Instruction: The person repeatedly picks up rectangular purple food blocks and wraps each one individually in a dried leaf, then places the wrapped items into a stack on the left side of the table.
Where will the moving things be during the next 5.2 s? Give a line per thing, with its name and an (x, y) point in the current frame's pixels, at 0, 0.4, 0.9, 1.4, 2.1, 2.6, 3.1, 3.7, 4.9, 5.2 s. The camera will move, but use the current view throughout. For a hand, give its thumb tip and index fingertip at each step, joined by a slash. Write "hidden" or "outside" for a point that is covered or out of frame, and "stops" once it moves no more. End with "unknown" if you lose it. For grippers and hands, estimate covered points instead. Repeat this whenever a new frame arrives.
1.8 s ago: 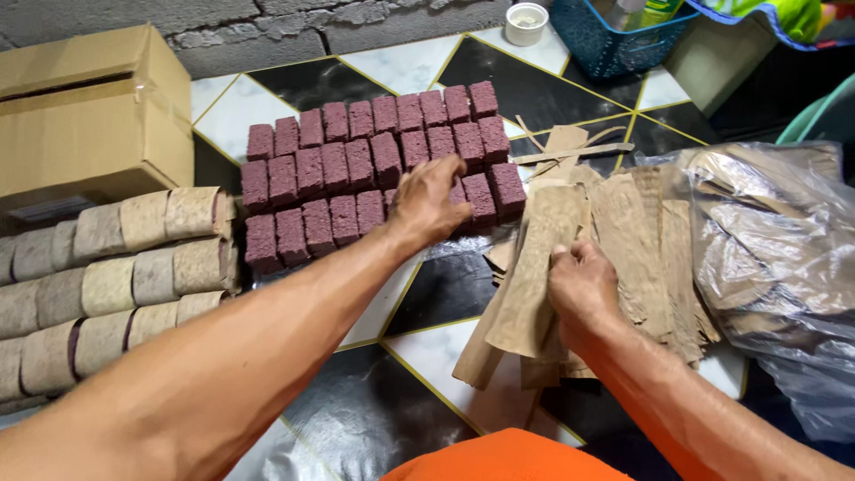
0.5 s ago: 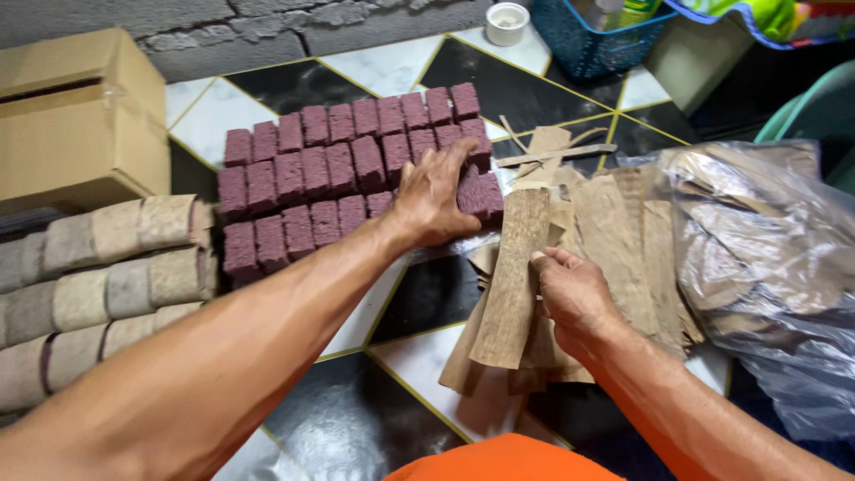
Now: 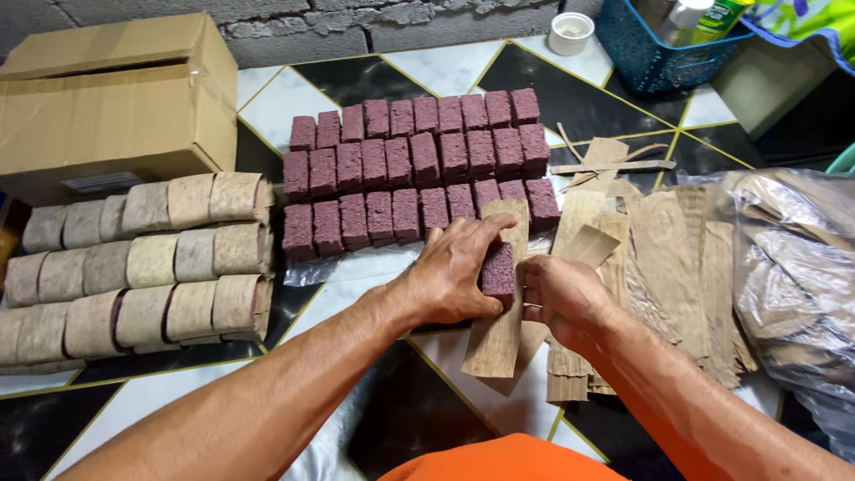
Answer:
purple food block: (497, 270) (489, 277) (476, 283) (452, 308) (431, 319) (401, 259) (423, 243) (466, 293) hidden hidden
dried leaf wrapper: (497, 305) (488, 313) (478, 317) (441, 319) (427, 325) (402, 265) (423, 260) (465, 286) (446, 273) (423, 279)
left hand: (500, 310)/(512, 219) (490, 326)/(502, 221) (477, 273)/(469, 267) (456, 304)/(453, 288) (437, 319)/(438, 300) (397, 245)/(391, 243) (420, 250)/(419, 248) (452, 311)/(453, 286) (420, 269)/(425, 273) (412, 271)/(409, 257)
right hand: (524, 260)/(510, 266) (512, 250)/(493, 260) (495, 255)/(481, 261) (504, 228)/(502, 232) (523, 235)/(502, 261) (455, 290)/(438, 288) (453, 264)/(458, 264) (485, 238)/(485, 227) (456, 266)/(458, 251) (440, 269)/(444, 259)

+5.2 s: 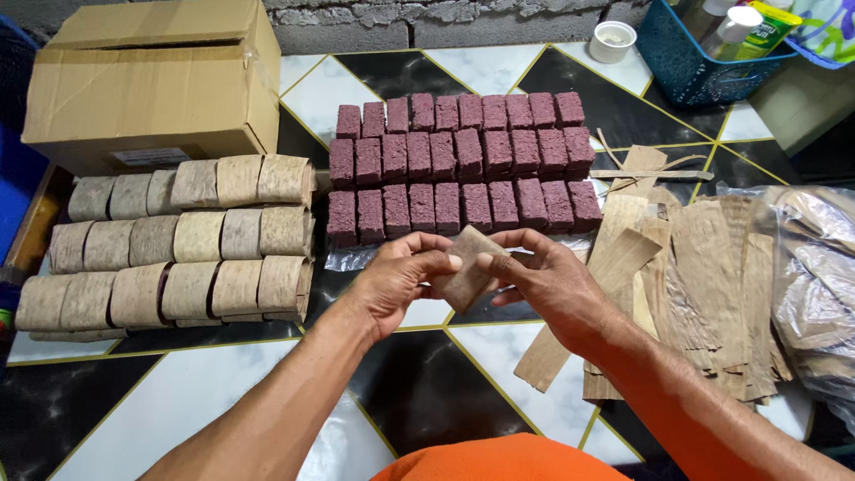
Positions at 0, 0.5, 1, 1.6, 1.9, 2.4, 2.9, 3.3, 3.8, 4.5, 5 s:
dried leaf wrapper: (468, 267) (203, 174) (151, 181) (161, 186) stops
dried leaf wrapper: (705, 274) (705, 274) (705, 274) (705, 274) (705, 274) (705, 274) (704, 258) (732, 214) (638, 197) (565, 251) (559, 255)
left hand: (455, 260)/(449, 247) (192, 172)/(172, 160) (142, 179)/(127, 175) (146, 183)/(131, 182) (144, 187)/(127, 184) (253, 175)/(250, 175) (415, 231)/(411, 229) (422, 228)/(418, 224) (344, 189)/(314, 130) (341, 196)/(319, 109) (345, 194)/(320, 112)
right hand: (485, 258)/(485, 251) (477, 254)/(469, 251) (469, 257)/(463, 255) (468, 261)/(463, 260) (484, 267)/(479, 269) (613, 278)/(623, 263) (696, 277)/(745, 262) (743, 241)/(744, 245) (649, 188)/(639, 198) (574, 231)/(563, 237) (568, 235)/(557, 239)

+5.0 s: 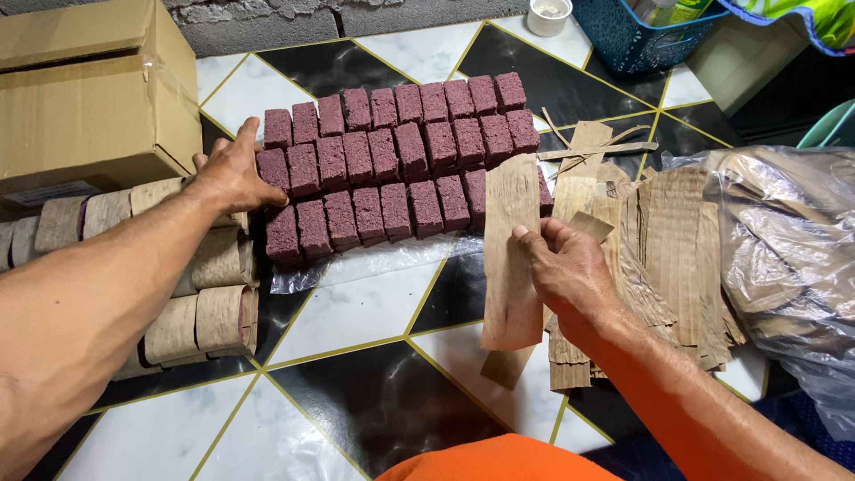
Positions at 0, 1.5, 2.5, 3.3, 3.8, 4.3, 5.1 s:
purple food block: (271, 171) (468, 276) (444, 266) (416, 245) (436, 229) (461, 267) hidden
dried leaf wrapper: (512, 251) (477, 316) (451, 287) (405, 238) (431, 248) (461, 274) (442, 293)
left hand: (288, 205)/(248, 118) (477, 326)/(459, 198) (433, 241)/(421, 239) (406, 225)/(402, 231) (426, 220)/(428, 224) (450, 297)/(453, 255) (436, 278)/(440, 248)
right hand: (519, 228)/(510, 232) (488, 235)/(455, 248) (495, 227)/(459, 239) (453, 267)/(452, 259) (460, 249)/(472, 253) (483, 226)/(482, 218) (450, 291)/(439, 273)

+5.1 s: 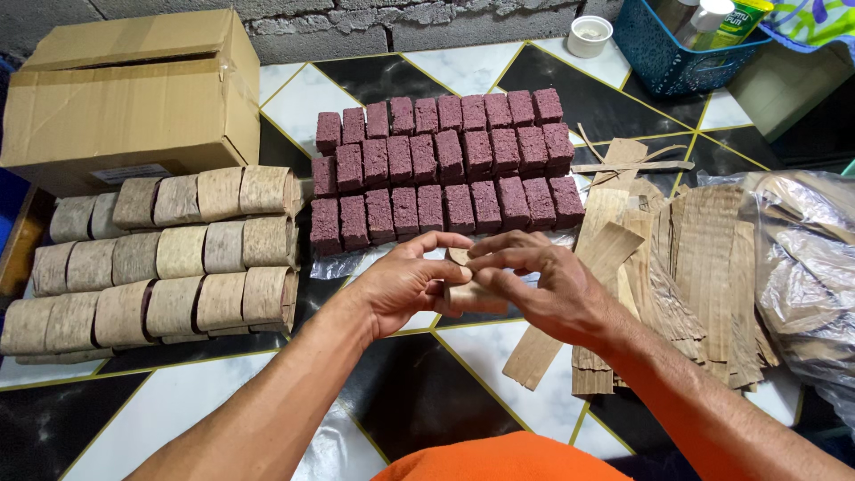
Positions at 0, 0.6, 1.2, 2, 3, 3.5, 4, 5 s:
dried leaf wrapper: (470, 283) (479, 257) (377, 237) (87, 199) (106, 203) (90, 207) stops
ribbed dried leaf: (705, 263) (705, 263) (705, 263) (705, 263) (705, 263) (705, 263) (705, 263) (740, 250)
left hand: (465, 272)/(469, 246) (450, 252)/(456, 270) (363, 236)/(353, 217) (67, 198)/(50, 195) (84, 203)/(68, 203) (119, 194)/(110, 184) (332, 222)/(332, 220) (386, 249)/(388, 249)
right hand: (478, 284)/(468, 268) (494, 245)/(492, 237) (455, 245)/(447, 250) (441, 258)/(434, 264) (437, 262)/(432, 268) (473, 274)/(469, 277) (602, 283)/(611, 273) (639, 239)/(653, 246)

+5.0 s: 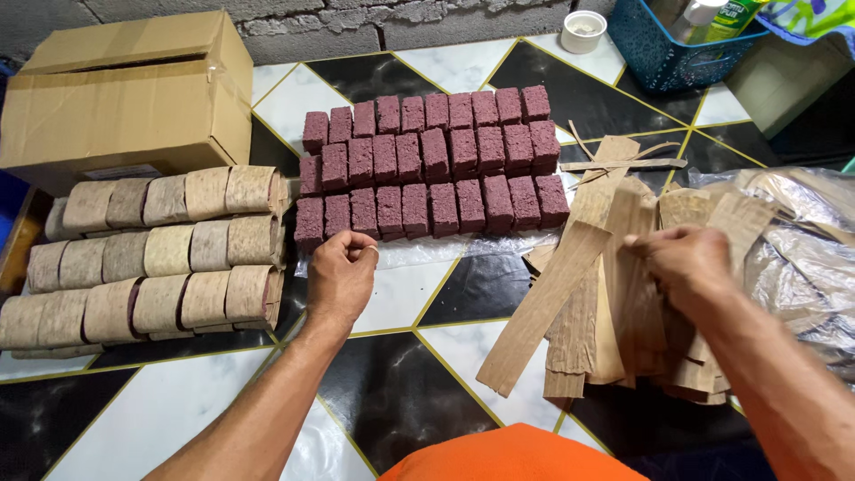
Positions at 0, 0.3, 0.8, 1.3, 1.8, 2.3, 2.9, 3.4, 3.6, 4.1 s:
wide dried leaf wrapper: (684, 314) (699, 302) (710, 226) (500, 272) (479, 249) (468, 282) (481, 248) (466, 249) (463, 249) (455, 254)
left hand: (370, 251)/(373, 251) (376, 248)/(379, 249) (407, 243)/(405, 248) (507, 259)/(510, 250) (480, 265)/(478, 248) (441, 294)/(452, 278) (466, 250)/(458, 259) (475, 262)/(474, 252) stops
right hand: (628, 241)/(643, 248) (697, 207)/(703, 212) (771, 153)/(759, 165) (549, 200)/(545, 214) (515, 238)/(510, 250) (496, 259)/(485, 233) (511, 247)/(504, 248) (501, 256)/(500, 265) (493, 256)/(496, 266) (481, 261)/(493, 271)

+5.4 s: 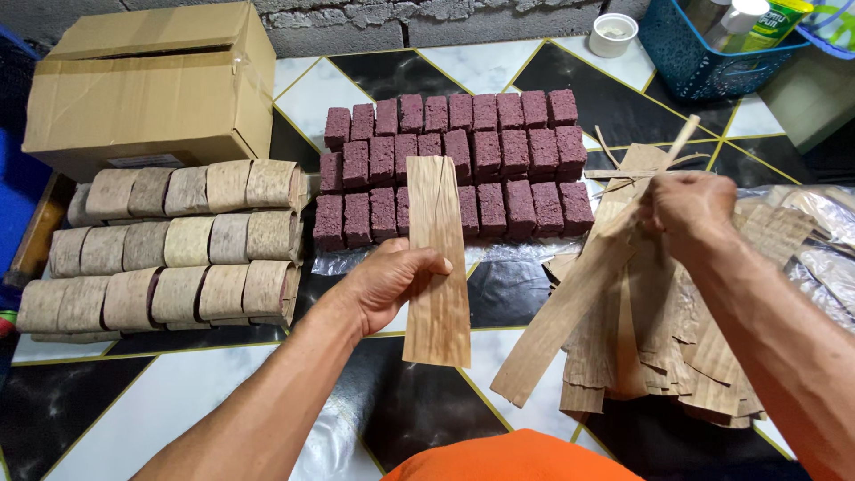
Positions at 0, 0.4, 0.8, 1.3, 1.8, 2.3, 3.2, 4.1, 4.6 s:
purple food block: (355, 162) (355, 162) (355, 162) (355, 157) (346, 159) (353, 151) (452, 202) (487, 226) (481, 245)
wide dried leaf wrapper: (437, 262) (448, 265) (465, 250) (475, 247) (473, 246) (478, 241) (480, 244) (501, 259) (486, 270)
thin dried leaf sliver: (672, 154) (619, 163) stops
left hand: (446, 265)/(450, 261) (460, 268)/(457, 263) (458, 229)/(447, 240) (363, 190)/(339, 149) (341, 188)/(324, 146) (360, 170)/(327, 132) (459, 227)/(422, 202) (494, 229)/(466, 213) (479, 225)/(474, 234)
right hand: (650, 181)/(653, 185) (611, 183)/(602, 183) (486, 266)/(474, 256) (494, 269)/(485, 262) (494, 268)/(487, 263) (498, 266)/(493, 260) (493, 273)/(491, 248) (519, 226)/(495, 233) (504, 244)/(484, 243)

